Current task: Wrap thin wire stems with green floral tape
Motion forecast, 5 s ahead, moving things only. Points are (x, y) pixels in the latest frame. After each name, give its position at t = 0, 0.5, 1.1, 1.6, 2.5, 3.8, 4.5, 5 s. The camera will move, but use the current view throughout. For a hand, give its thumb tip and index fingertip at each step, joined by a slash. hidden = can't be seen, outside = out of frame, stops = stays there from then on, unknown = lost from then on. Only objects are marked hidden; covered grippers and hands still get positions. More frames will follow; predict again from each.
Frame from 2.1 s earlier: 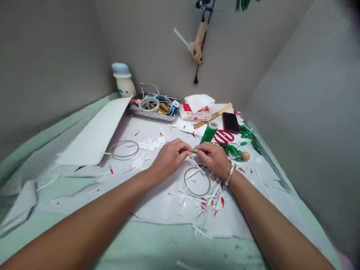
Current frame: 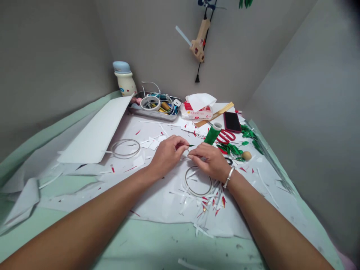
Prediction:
thin wire stem wrapped in green: (190, 146) (190, 145) (191, 146) (194, 152) (191, 150) (192, 147) (192, 156) (190, 153)
left hand: (186, 148)/(188, 148) (187, 147)/(188, 147) (187, 148)/(189, 148) (189, 154)/(192, 154) (186, 150)/(188, 151) (189, 149)/(190, 148) (188, 157)/(191, 159) (186, 155)/(188, 157)
right hand: (191, 157)/(188, 159) (193, 156)/(190, 158) (193, 158)/(191, 160) (197, 150)/(194, 152) (192, 160)/(190, 162) (193, 155)/(190, 156) stops

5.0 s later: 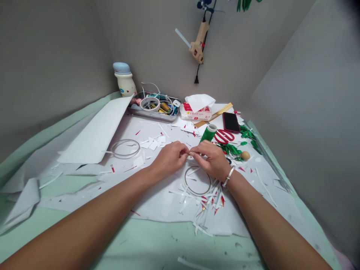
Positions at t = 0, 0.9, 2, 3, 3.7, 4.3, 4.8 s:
left hand: (185, 155)/(188, 157) (185, 149)/(187, 149) (184, 148)/(186, 149) (188, 152)/(191, 153) (187, 148)/(188, 149) (188, 150)/(190, 150) (189, 156)/(193, 157)
right hand: (193, 154)/(189, 156) (192, 158)/(188, 160) (191, 158)/(188, 160) (195, 153)/(191, 156) (192, 158)/(189, 160) (195, 152)/(192, 153) (198, 148)/(195, 151)

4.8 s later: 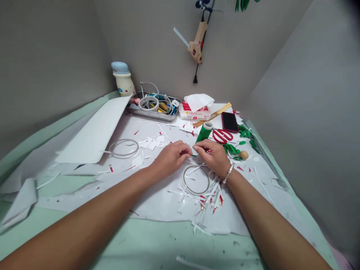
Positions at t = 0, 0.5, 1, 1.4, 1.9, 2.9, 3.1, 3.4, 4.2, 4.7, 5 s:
thin wire stem wrapped in green: (193, 155) (190, 153) (189, 152) (188, 145) (190, 147) (194, 154) (188, 145) (195, 156) (191, 146) (194, 156) (194, 158)
left hand: (188, 156)/(192, 157) (186, 154)/(188, 156) (185, 152)/(187, 153) (185, 147)/(186, 147) (186, 148)/(188, 149) (189, 154)/(192, 155) (185, 147)/(186, 148) (188, 157)/(192, 159) (187, 148)/(188, 148) (189, 158)/(192, 158) (189, 159)/(192, 159)
right hand: (196, 148)/(194, 150) (193, 152)/(190, 153) (191, 153)/(189, 155) (191, 156)/(188, 158) (192, 154)/(189, 156) (196, 149)/(192, 151) (190, 158)/(187, 160) (195, 148)/(192, 151) (193, 156)/(190, 158) (198, 147)/(195, 150) (197, 148)/(194, 150)

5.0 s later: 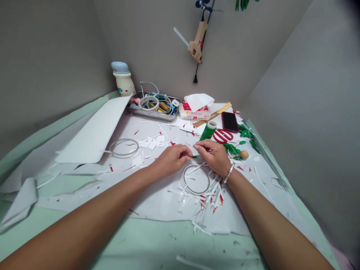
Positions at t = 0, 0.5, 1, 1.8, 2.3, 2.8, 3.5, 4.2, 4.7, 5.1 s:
thin wire stem wrapped in green: (194, 157) (193, 155) (193, 156) (188, 150) (188, 146) (190, 145) (189, 151) (194, 155) (190, 153) (189, 145)
left hand: (189, 158)/(191, 159) (187, 157)/(190, 157) (189, 158)/(192, 155) (183, 152)/(187, 152) (183, 149)/(186, 149) (185, 147)/(187, 147) (184, 152)/(188, 152) (186, 155)/(191, 156) (184, 154)/(189, 155) (184, 147)/(186, 147)
right hand: (197, 147)/(194, 149) (197, 148)/(193, 150) (197, 148)/(193, 150) (191, 155)/(188, 157) (190, 157)/(188, 159) (192, 155)/(189, 157) (191, 154)/(189, 156) (195, 148)/(192, 150) (193, 151)/(189, 153) (190, 158)/(188, 161)

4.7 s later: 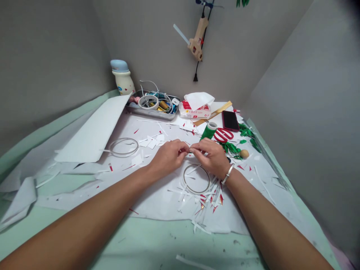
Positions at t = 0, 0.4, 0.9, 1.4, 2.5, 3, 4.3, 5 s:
thin wire stem wrapped in green: (190, 152) (189, 144) (191, 146) (193, 148) (194, 152) (194, 154) (189, 146) (191, 153)
left hand: (184, 153)/(189, 154) (184, 146)/(186, 147) (186, 148)/(188, 148) (187, 150)/(190, 150) (188, 154)/(193, 154) (188, 155)/(192, 156) (184, 148)/(187, 148) (185, 154)/(190, 155)
right hand: (193, 151)/(189, 152) (190, 158)/(188, 160) (192, 156)/(189, 158) (195, 153)/(191, 155) (196, 150)/(192, 152) (196, 148)/(193, 150) (190, 158)/(187, 160) (194, 151)/(191, 153)

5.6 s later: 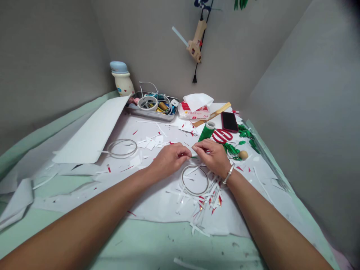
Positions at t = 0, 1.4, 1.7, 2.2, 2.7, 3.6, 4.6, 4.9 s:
thin wire stem wrapped in green: (193, 157) (187, 149) (192, 152) (193, 153) (194, 155) (191, 159) (186, 153) (190, 150)
left hand: (187, 157)/(191, 158) (182, 151)/(185, 151) (187, 153)/(190, 154) (188, 154)/(191, 155) (188, 156)/(191, 157) (185, 159)/(188, 161) (182, 153)/(185, 154) (186, 151)/(188, 151)
right hand: (195, 149)/(192, 151) (188, 158)/(185, 159) (194, 151)/(191, 153) (195, 149)/(193, 151) (195, 149)/(193, 151) (193, 151)/(190, 153) (189, 155)/(186, 158) (192, 153)/(189, 154)

